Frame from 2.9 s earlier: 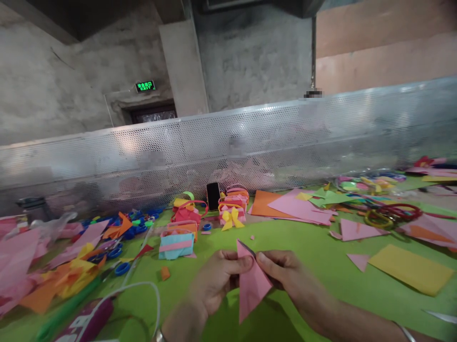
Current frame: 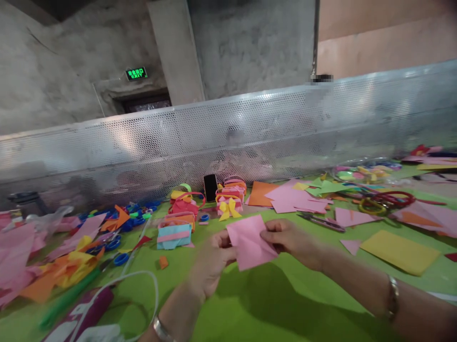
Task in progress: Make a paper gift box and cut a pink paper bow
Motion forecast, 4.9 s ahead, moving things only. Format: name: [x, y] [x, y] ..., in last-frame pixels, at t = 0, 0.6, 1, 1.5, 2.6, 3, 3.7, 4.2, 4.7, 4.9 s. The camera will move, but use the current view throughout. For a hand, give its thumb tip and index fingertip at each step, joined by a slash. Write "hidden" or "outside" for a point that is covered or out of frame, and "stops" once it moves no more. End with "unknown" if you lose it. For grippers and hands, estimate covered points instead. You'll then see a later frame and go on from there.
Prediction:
pink paper square: [251, 242] [252, 243] [254, 228] [249, 240] [252, 246] [264, 262] [262, 255] [273, 267] [273, 266] [277, 267]
left hand: [250, 246]/[249, 233] [250, 239]/[248, 237] [248, 235]/[247, 239] [240, 237]/[245, 242] [244, 255]/[250, 243] [253, 273]/[265, 265] [269, 262]/[269, 272] [267, 266]/[270, 278] [267, 274]/[271, 280] [273, 272]/[278, 281]
right hand: [257, 237]/[265, 244] [254, 239]/[255, 242] [254, 236]/[256, 233] [255, 238]/[261, 244] [259, 236]/[246, 227] [254, 233]/[268, 248] [255, 229]/[262, 244] [255, 229]/[259, 242] [256, 229]/[263, 243] [259, 229]/[269, 241]

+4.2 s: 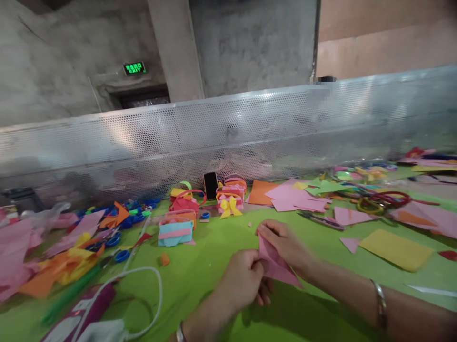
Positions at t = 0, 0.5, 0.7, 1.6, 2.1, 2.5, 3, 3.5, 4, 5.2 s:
pink paper square: [276, 263] [276, 263] [280, 264] [250, 234] [251, 239] [250, 238] [253, 236] [251, 233] [249, 232] [271, 266]
left hand: [270, 263]/[273, 274] [270, 270]/[275, 276] [276, 269]/[281, 277] [246, 242]/[251, 244] [250, 246]/[257, 249] [251, 243]/[256, 244] [248, 244]/[254, 246] [248, 240]/[252, 245] [247, 240]/[250, 245] [271, 267]/[268, 274]
right hand: [258, 227]/[262, 239] [259, 227]/[266, 240] [263, 226]/[272, 239] [257, 227]/[259, 239] [263, 243]/[249, 230] unknown

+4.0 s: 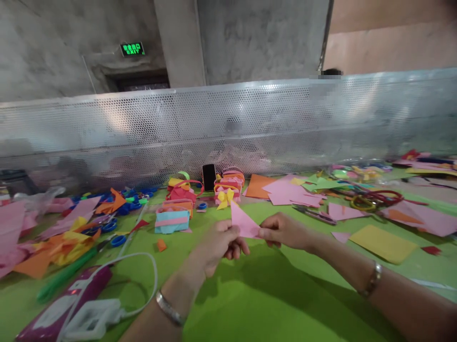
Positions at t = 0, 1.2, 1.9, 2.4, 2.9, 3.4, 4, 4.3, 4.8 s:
pink paper square: [243, 222] [264, 255] [249, 229] [251, 237] [246, 233] [247, 234] [252, 231] [253, 229] [248, 223]
left hand: [241, 230]/[244, 235] [263, 256]/[260, 262] [249, 227]/[251, 237] [248, 244]/[250, 230] [249, 232]/[246, 227] [248, 237]/[248, 234] [242, 231]/[247, 221] [238, 236]/[244, 222] [249, 239]/[234, 203]
right hand: [253, 237]/[269, 244] [256, 213]/[258, 221] [252, 229]/[253, 228] [252, 234]/[250, 227] [248, 236]/[247, 235] [249, 231]/[247, 230] [257, 226]/[254, 223] [258, 226]/[257, 226] [260, 223]/[262, 224]

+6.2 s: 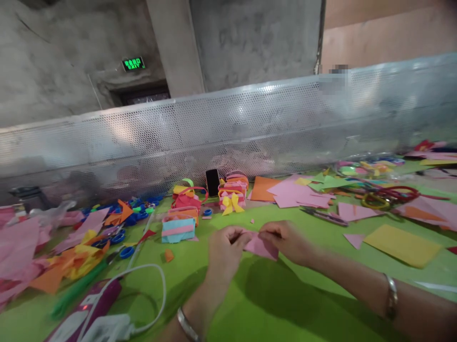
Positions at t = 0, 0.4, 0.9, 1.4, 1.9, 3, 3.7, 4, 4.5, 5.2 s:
pink paper square: [260, 245] [257, 242] [264, 252] [254, 266] [251, 256] [271, 261] [255, 236] [262, 240] [257, 235] [256, 240]
left hand: [252, 233]/[253, 238] [251, 232]/[252, 235] [258, 243]/[261, 246] [258, 237]/[254, 240] [255, 239]/[254, 241] [266, 257]/[265, 258] [251, 239]/[250, 233] [247, 230]/[255, 236] [254, 238]/[252, 236] [254, 242]/[258, 241]
right hand: [259, 232]/[267, 249] [260, 231]/[263, 243] [258, 234]/[255, 238] [266, 244]/[271, 248] [261, 241]/[270, 247] [264, 234]/[270, 238] [258, 240]/[250, 235] [266, 237]/[254, 235] [263, 228]/[253, 229] [252, 236]/[251, 238]

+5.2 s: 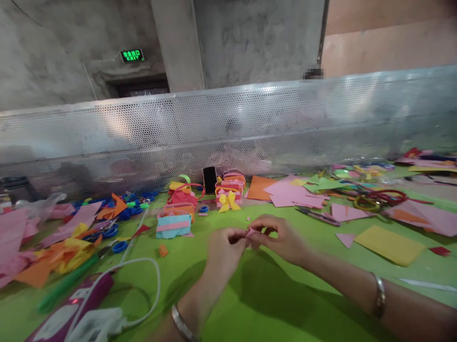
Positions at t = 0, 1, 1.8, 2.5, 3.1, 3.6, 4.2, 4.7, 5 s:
pink paper square: [252, 237] [255, 240] [245, 231] [239, 221] [239, 225] [243, 234] [242, 236] stops
small pink thread snips: [318, 216] [318, 216] [318, 216] [286, 201] [259, 222] [257, 233] [255, 243] [255, 247] [302, 213]
left hand: [250, 239]/[254, 238] [248, 234]/[253, 239] [241, 228]/[243, 228] [235, 224]/[240, 223] [237, 226]/[243, 227] [242, 233]/[247, 241] [245, 239]/[248, 254] [242, 241]/[247, 255] [238, 229]/[243, 234]
right hand: [249, 233]/[247, 235] [253, 230]/[255, 232] [265, 218]/[260, 215] [290, 204]/[289, 210] [264, 221]/[269, 226] [261, 235]/[264, 234] [257, 247]/[261, 244] [263, 248]/[264, 247] [292, 214]/[292, 205]

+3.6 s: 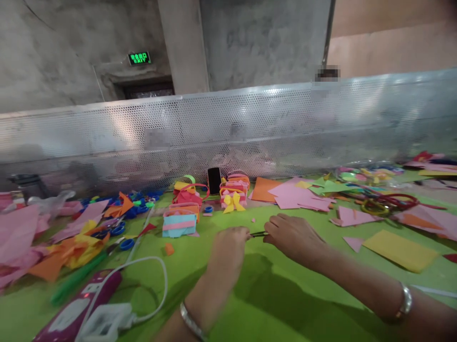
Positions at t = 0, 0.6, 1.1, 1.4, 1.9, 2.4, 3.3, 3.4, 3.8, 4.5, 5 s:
pink paper square: [249, 235] [249, 236] [248, 238] [248, 239] [257, 243] [252, 230] [260, 227] [260, 225] [259, 226] [264, 228] [250, 223]
small pink thread snips: [264, 234] [263, 244] [262, 247] [309, 215] [334, 218] stops
left hand: [248, 234]/[254, 242] [251, 240]/[255, 254] [249, 242]/[254, 256] [245, 230]/[250, 234] [255, 231]/[256, 235] [253, 226]/[251, 227] [246, 231]/[246, 218] [245, 227]/[246, 227] [261, 234]/[257, 230] [256, 229]/[257, 231] [251, 233]/[248, 225]
right hand: [267, 236]/[271, 235] [263, 248]/[267, 245] [269, 249]/[270, 249] [298, 216]/[299, 207] [261, 228]/[267, 237] [255, 232]/[270, 243] [259, 229]/[259, 218] [260, 227]/[261, 221] [263, 227]/[262, 227] [262, 227]/[261, 230] [256, 232]/[253, 230]

